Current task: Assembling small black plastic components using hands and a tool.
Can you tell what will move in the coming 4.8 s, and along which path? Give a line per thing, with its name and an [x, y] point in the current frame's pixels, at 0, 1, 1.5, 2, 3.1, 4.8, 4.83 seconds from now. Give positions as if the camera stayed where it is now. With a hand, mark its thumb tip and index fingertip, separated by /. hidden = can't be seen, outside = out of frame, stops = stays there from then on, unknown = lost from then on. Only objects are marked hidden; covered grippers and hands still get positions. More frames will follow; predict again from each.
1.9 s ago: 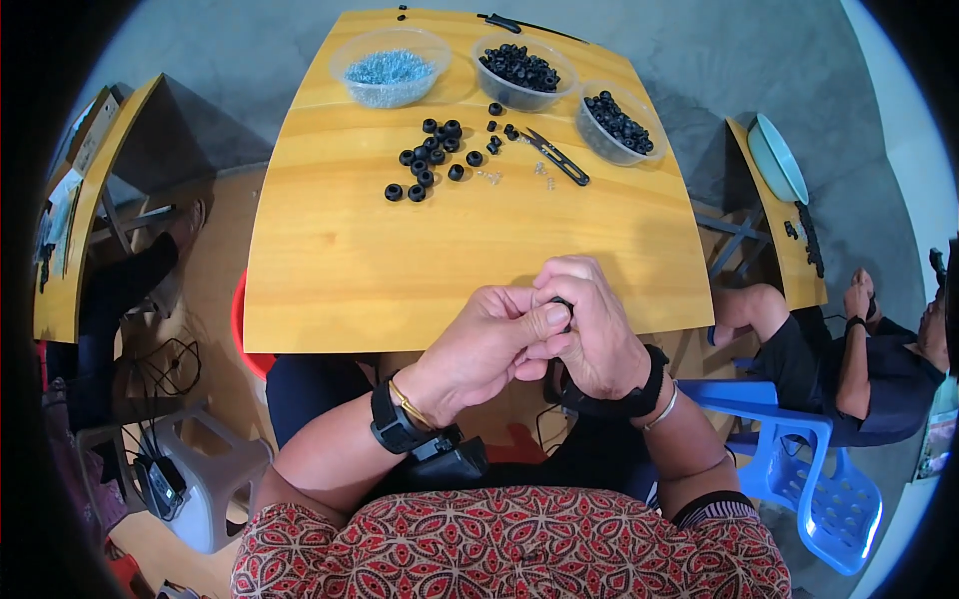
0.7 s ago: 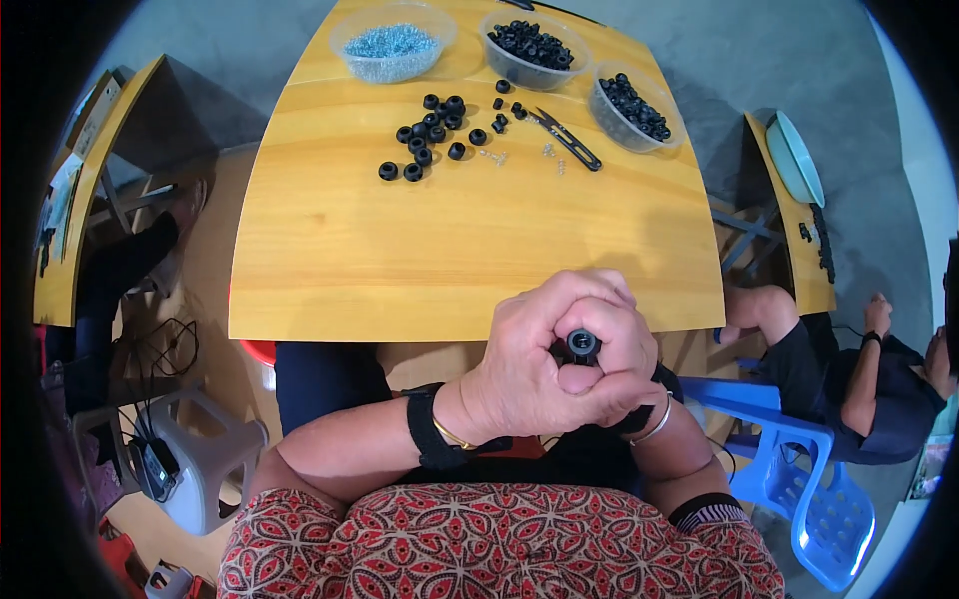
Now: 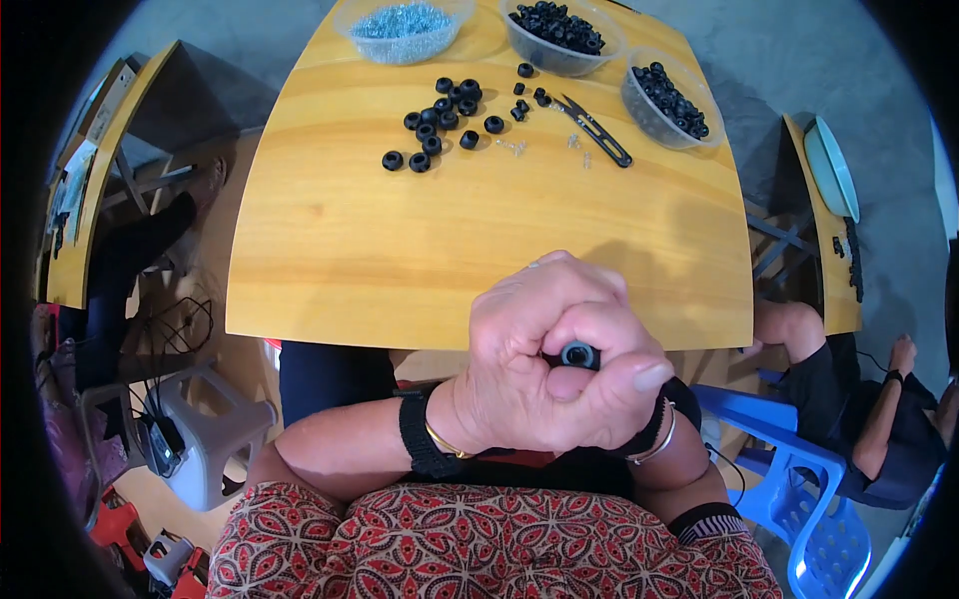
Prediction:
round black plastic wheel: [577, 355] [563, 256] [572, 267] hidden hidden [536, 257] [532, 256]
small black plastic bracket: [577, 367] [581, 254] [590, 264] hidden hidden hidden hidden
left hand: [651, 380]/[620, 317] [544, 259]/[562, 256] [548, 267]/[561, 276] [549, 255]/[566, 266] [537, 259]/[560, 277] [523, 258]/[547, 259] [519, 255]/[543, 259]
right hand: [537, 398]/[548, 339] [593, 256]/[584, 245] [576, 282]/[574, 257] [724, 126]/[750, 94] [596, 105]/[579, 101] [643, 231]/[630, 215] [642, 232]/[630, 216]

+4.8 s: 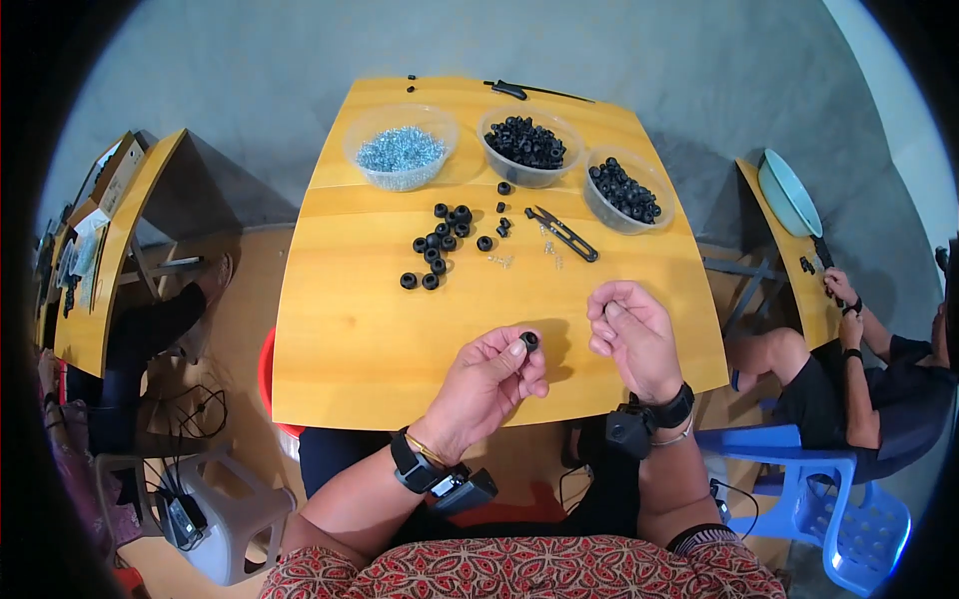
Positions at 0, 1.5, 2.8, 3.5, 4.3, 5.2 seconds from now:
small black plastic bracket: hidden hidden [585, 329] [553, 331] [575, 323] [549, 336]
right hand: [612, 308]/[600, 297] [572, 351]/[574, 345] [604, 311]/[574, 327] [558, 344]/[545, 330] [573, 332]/[559, 318] [558, 347]/[557, 331]

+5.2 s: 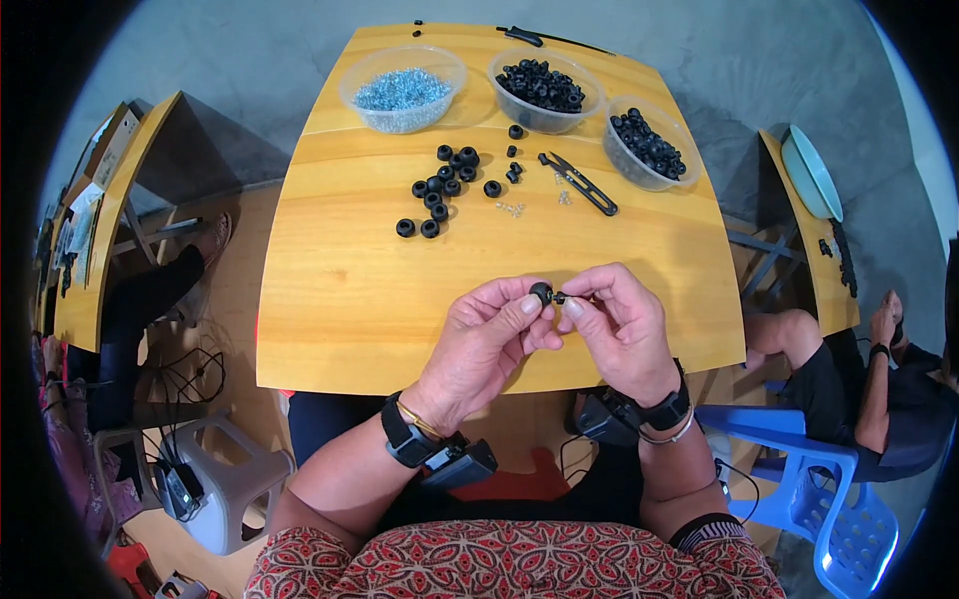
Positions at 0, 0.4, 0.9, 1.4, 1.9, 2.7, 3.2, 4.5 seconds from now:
round black plastic wheel: [541, 294] [543, 297] [552, 308] [552, 310] [546, 307] [548, 309] [551, 310] [554, 315]
small black plastic bracket: [560, 298] [558, 297] [564, 316] [566, 317] [561, 314] [562, 317] [564, 318] hidden
left hand: [529, 303]/[548, 290] [532, 305]/[547, 293] [544, 316]/[557, 301] [542, 314]/[557, 304] [536, 311]/[548, 297] [537, 310]/[550, 297] [544, 311]/[554, 306] [549, 316]/[560, 303]
right hand: [570, 311]/[569, 293] [568, 308]/[568, 296] [580, 319]/[573, 314] [566, 321]/[574, 316] [560, 323]/[568, 329] [560, 323]/[567, 330] [564, 329]/[576, 331] [560, 330]/[544, 300]

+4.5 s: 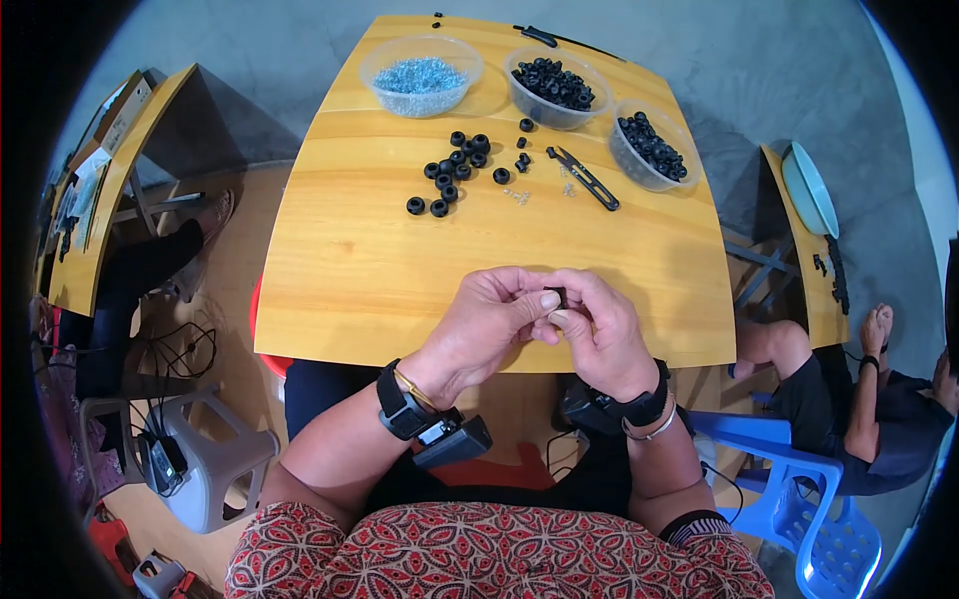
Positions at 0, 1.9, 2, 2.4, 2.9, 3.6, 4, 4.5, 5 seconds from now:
round black plastic wheel: [554, 298] [577, 378] [577, 376] [601, 341] [582, 326] [602, 316] [594, 361] [599, 388] [622, 344]
small black plastic bracket: hidden [580, 393] [580, 391] [603, 359] [602, 348] [601, 334] [595, 378] [595, 406] [627, 363]
left hand: [550, 298]/[561, 287] [621, 426]/[623, 343] [619, 428]/[623, 343] [598, 381]/[602, 286] [576, 327]/[598, 334] [577, 339]/[573, 256] [626, 453]/[636, 307] [646, 443]/[634, 351] [613, 358]/[625, 348]
right hand: [559, 314]/[546, 282] [547, 401]/[554, 360] [547, 398]/[554, 358] [561, 367]/[586, 321] [554, 359]/[564, 305] [576, 358]/[584, 298] [552, 402]/[570, 350] [550, 425]/[567, 373] [589, 389]/[606, 317]

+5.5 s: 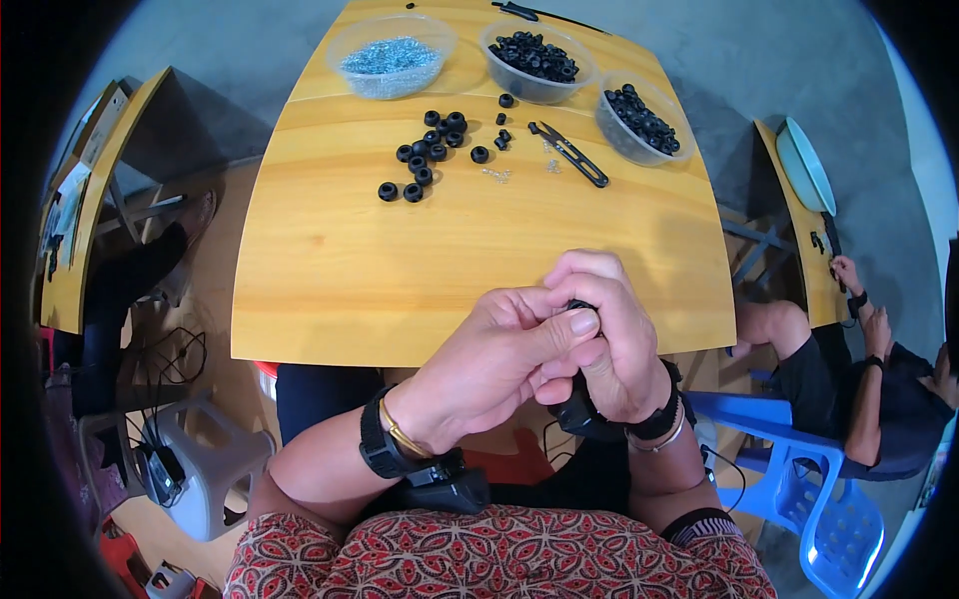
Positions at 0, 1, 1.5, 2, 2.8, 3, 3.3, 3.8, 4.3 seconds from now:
round black plastic wheel: [580, 310] [587, 377] [599, 368] [617, 336] [595, 313] [589, 306] [583, 302] [581, 297] [574, 289]
small black plastic bracket: [608, 371] [587, 393] [598, 386] [617, 358] [599, 332] [597, 322] [603, 308] [598, 305] [592, 293]
left hand: [581, 309]/[604, 325] [646, 397]/[607, 380] [647, 402]/[626, 369] [603, 322]/[615, 349] [568, 291]/[590, 310] [568, 296]/[594, 304] [561, 296]/[591, 286] [559, 291]/[588, 285] [554, 284]/[583, 284]
right hand: [568, 351]/[559, 292] [551, 414]/[566, 347] [549, 398]/[558, 338] [587, 393]/[592, 302] [592, 359]/[566, 291] [578, 343]/[584, 286] [578, 323]/[607, 302] [584, 318]/[603, 302] [597, 301]/[600, 287]

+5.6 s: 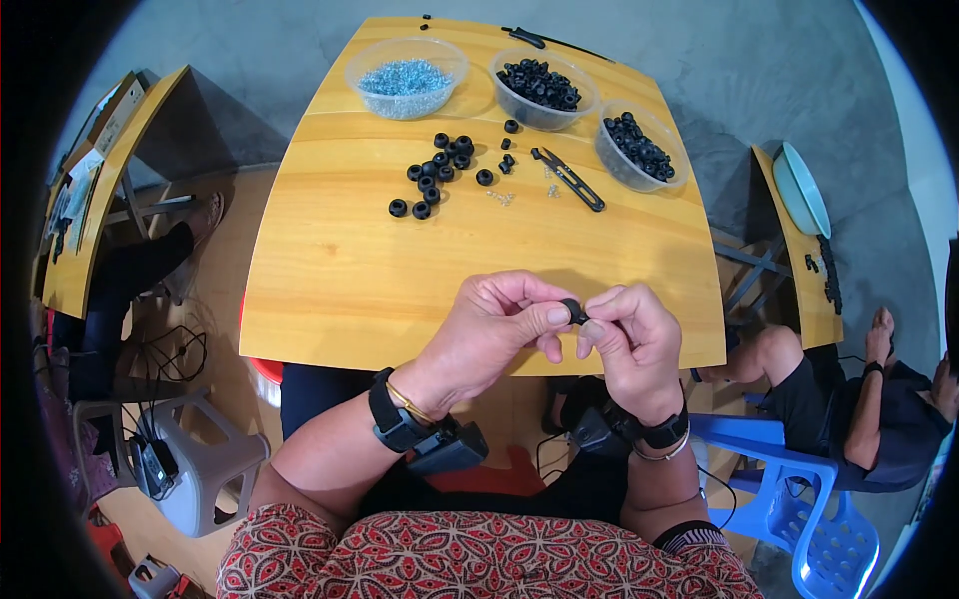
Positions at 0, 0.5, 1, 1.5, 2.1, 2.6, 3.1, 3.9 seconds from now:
round black plastic wheel: [569, 311] [567, 313] [566, 311] [567, 306] [568, 310] [571, 313] [560, 316] [586, 328]
small black plastic bracket: [583, 317] [577, 321] [577, 318] [578, 313] [572, 323] [572, 325] [577, 333] [586, 346]
left hand: [558, 310]/[570, 306] [554, 306]/[559, 314] [557, 308]/[561, 311] [556, 302]/[563, 305] [558, 303]/[570, 314] [559, 303]/[573, 322] [560, 311]/[569, 331] [593, 417]/[588, 262]
right hand: [584, 323]/[594, 321] [587, 322]/[591, 324] [580, 319]/[586, 320] [576, 317]/[585, 313] [568, 330]/[582, 325] [564, 330]/[561, 292] [553, 334]/[551, 296] [559, 366]/[567, 309]

